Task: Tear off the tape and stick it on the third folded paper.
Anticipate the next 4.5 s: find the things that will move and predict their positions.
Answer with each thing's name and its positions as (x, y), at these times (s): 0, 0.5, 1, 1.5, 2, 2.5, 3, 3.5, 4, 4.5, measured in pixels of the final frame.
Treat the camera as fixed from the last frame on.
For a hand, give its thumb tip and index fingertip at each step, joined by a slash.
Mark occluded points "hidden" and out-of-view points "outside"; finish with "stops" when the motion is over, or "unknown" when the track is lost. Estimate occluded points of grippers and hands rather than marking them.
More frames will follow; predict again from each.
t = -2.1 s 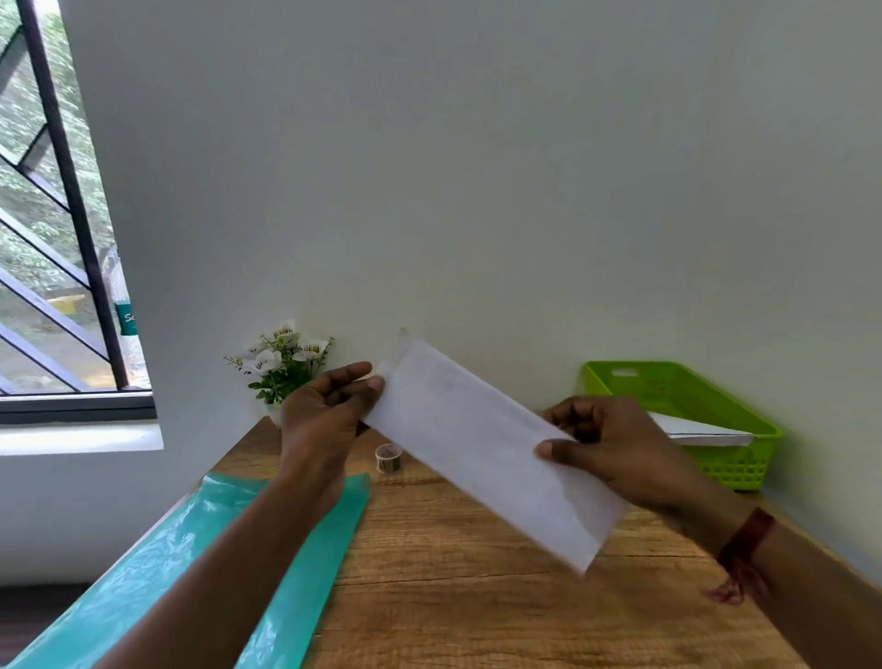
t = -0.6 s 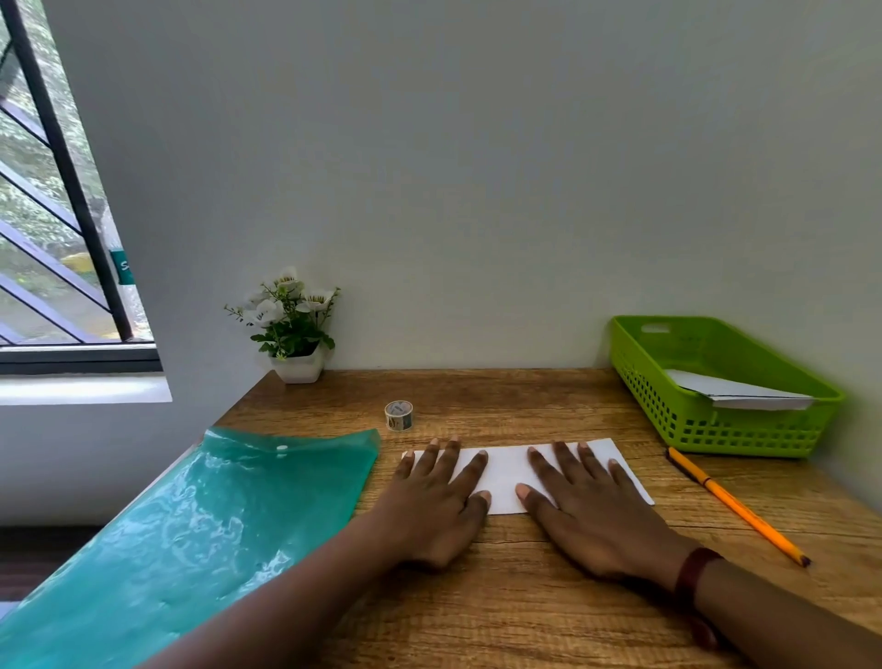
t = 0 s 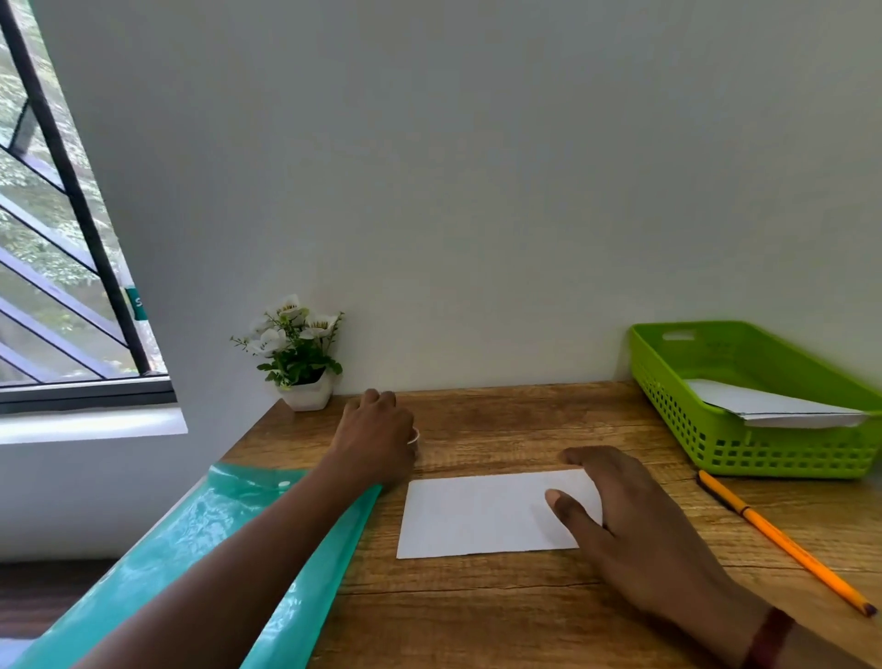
small patterned tape roll: (412, 440) (499, 432) (513, 460) (516, 464) (515, 462) (518, 461) (519, 464) (516, 460) (515, 460) (522, 453)
left hand: (420, 444)/(410, 435) (505, 446)/(507, 451) (527, 495)/(530, 479) (533, 496)/(530, 480) (536, 491)/(531, 475) (534, 489)/(522, 470) (537, 490)/(525, 478) (535, 486)/(524, 471) (536, 485)/(530, 477) (545, 479)/(541, 476)
right hand: (551, 486)/(553, 442) (525, 466)/(524, 422) (530, 477)/(519, 448) (535, 477)/(530, 473) (540, 472)/(536, 467) (541, 467)/(536, 472) (547, 466)/(540, 465) (541, 466)/(541, 474) (544, 467)/(539, 460) (552, 462)/(546, 458)

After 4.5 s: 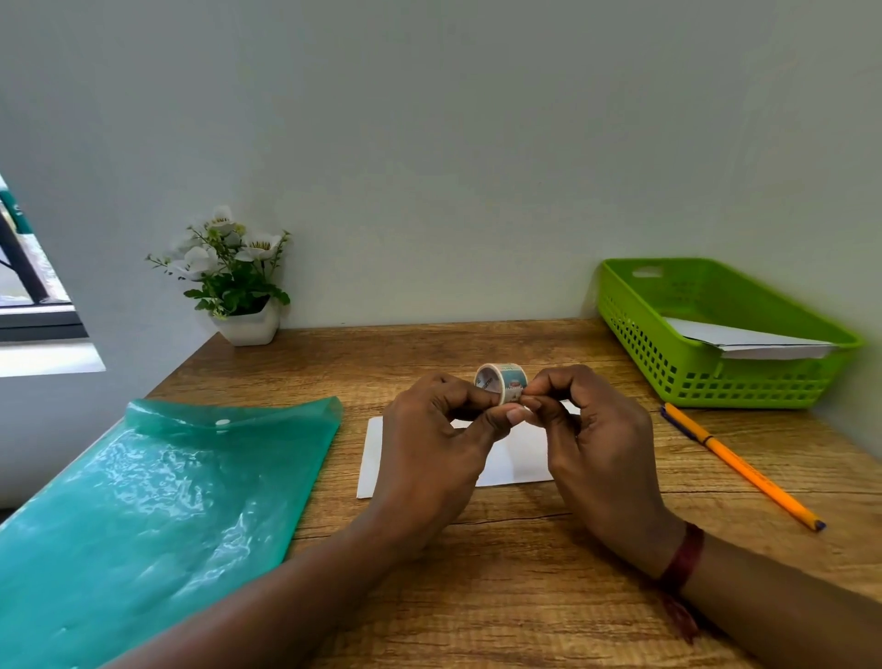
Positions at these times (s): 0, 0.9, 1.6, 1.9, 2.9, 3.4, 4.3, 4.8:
left hand: (525, 411)/(520, 408) (521, 415)/(516, 415) (524, 415)/(518, 407) (523, 412)/(515, 406) (514, 414)/(505, 398) (513, 412)/(502, 403) stops
right hand: (533, 394)/(526, 390) (526, 401)/(522, 395) (526, 398)/(525, 393) (526, 395)/(523, 396) (524, 399)/(517, 403) stops

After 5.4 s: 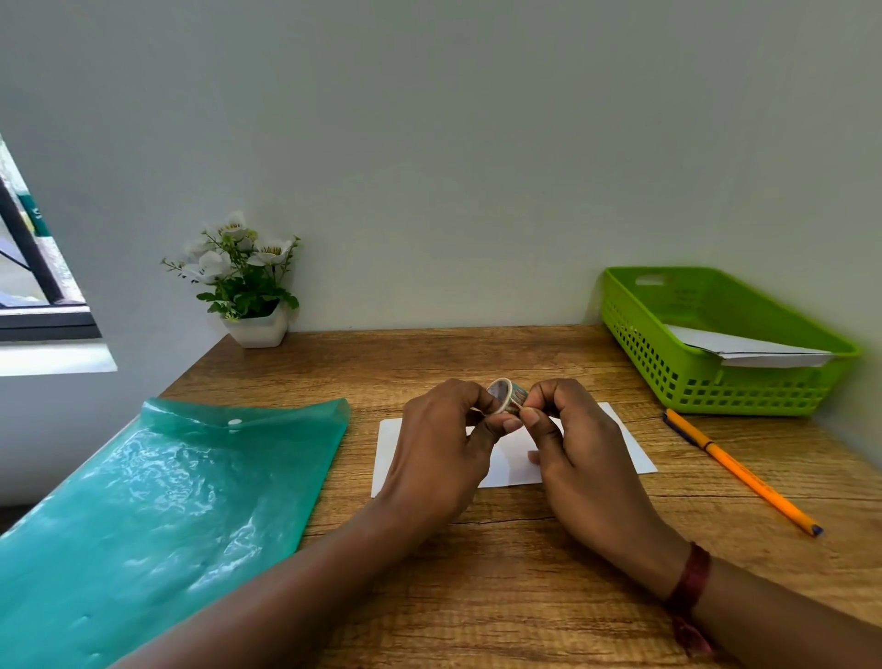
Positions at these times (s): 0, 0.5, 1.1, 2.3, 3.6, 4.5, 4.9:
small patterned tape roll: (507, 396) (502, 401) (510, 406) (504, 412) (498, 427) stops
left hand: (513, 416)/(506, 412) (513, 409)/(503, 409) (503, 416)/(505, 416) (485, 400)/(502, 418) (482, 413)/(497, 437) (477, 405)/(494, 443) (477, 415)/(490, 443)
right hand: (525, 409)/(521, 416) (523, 400)/(525, 387) (528, 391)/(528, 391) (528, 401)/(528, 397) (519, 419)/(521, 393) (520, 414)/(520, 406) (524, 416)/(520, 400)

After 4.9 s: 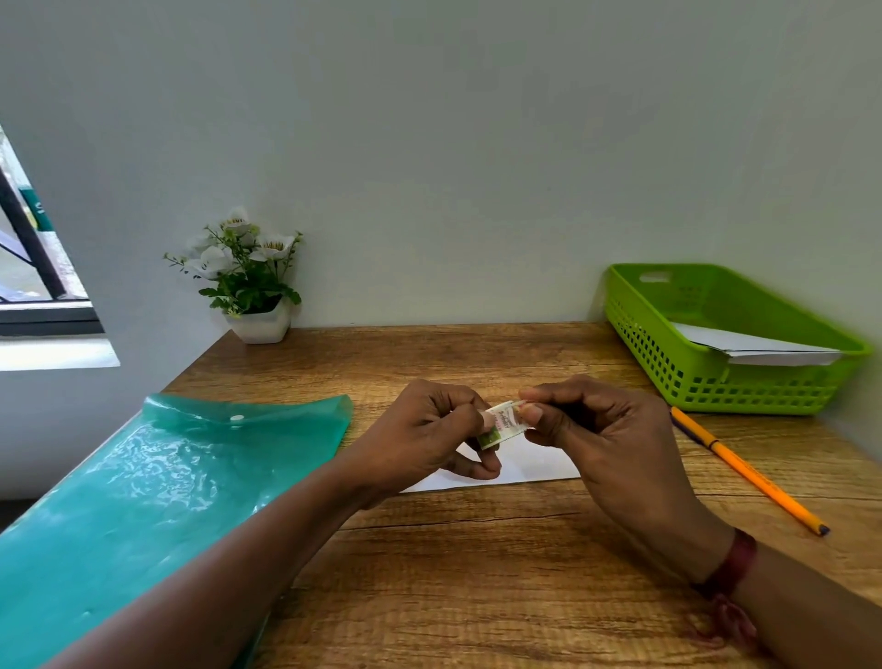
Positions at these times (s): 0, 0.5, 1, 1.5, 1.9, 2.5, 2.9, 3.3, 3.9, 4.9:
small patterned tape roll: (496, 425) (491, 426) (496, 417) (422, 343) (377, 375) stops
small piece of patterned tape: hidden hidden (530, 416) (567, 375) (584, 377) (605, 388) (606, 402) (607, 425) stops
left hand: (480, 412)/(493, 441) (479, 412)/(495, 439) (478, 401)/(497, 434) (415, 332)/(418, 351) (378, 371)/(373, 368) (588, 416)/(567, 389) (591, 454)/(560, 419) (591, 466)/(592, 407) (586, 458)/(597, 407) (615, 458)/(592, 416)
right hand: (528, 413)/(524, 398) (518, 419)/(518, 411) (527, 420)/(525, 407) (581, 376)/(584, 364) (594, 372)/(593, 363) (614, 376)/(602, 380) (611, 383)/(600, 387) (599, 406)/(593, 411) (596, 411)/(590, 413) (620, 418)/(598, 418)

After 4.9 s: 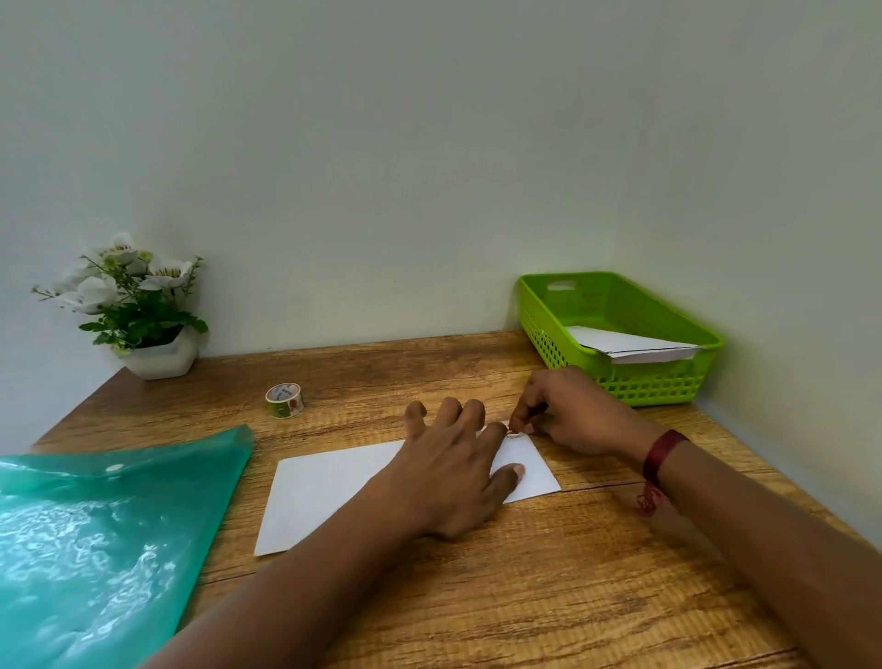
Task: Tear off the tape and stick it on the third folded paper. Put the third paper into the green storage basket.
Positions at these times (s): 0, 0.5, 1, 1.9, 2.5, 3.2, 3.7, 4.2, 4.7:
folded white paper: (397, 486) (397, 486) (397, 486) (407, 494) (393, 538) (478, 419) (641, 291) (629, 311) (616, 330)
small piece of patterned tape: (513, 430) (516, 429) (516, 427) (520, 439) (520, 439) (431, 277) (557, 226) hidden hidden
left hand: (519, 463)/(501, 423) (518, 462)/(503, 434) (518, 462)/(503, 451) (349, 465)/(336, 438) (356, 475)/(316, 514) (416, 394)/(428, 427) (591, 310)/(594, 334) (608, 307)/(580, 325) (553, 307)/(543, 330)
right hand: (527, 423)/(507, 424) (537, 440)/(510, 431) (540, 441)/(513, 435) (369, 561)/(387, 494) (400, 597)/(414, 500) (528, 438)/(509, 479) (686, 287)/(707, 342) (661, 302)/(689, 307) (642, 292)/(675, 331)

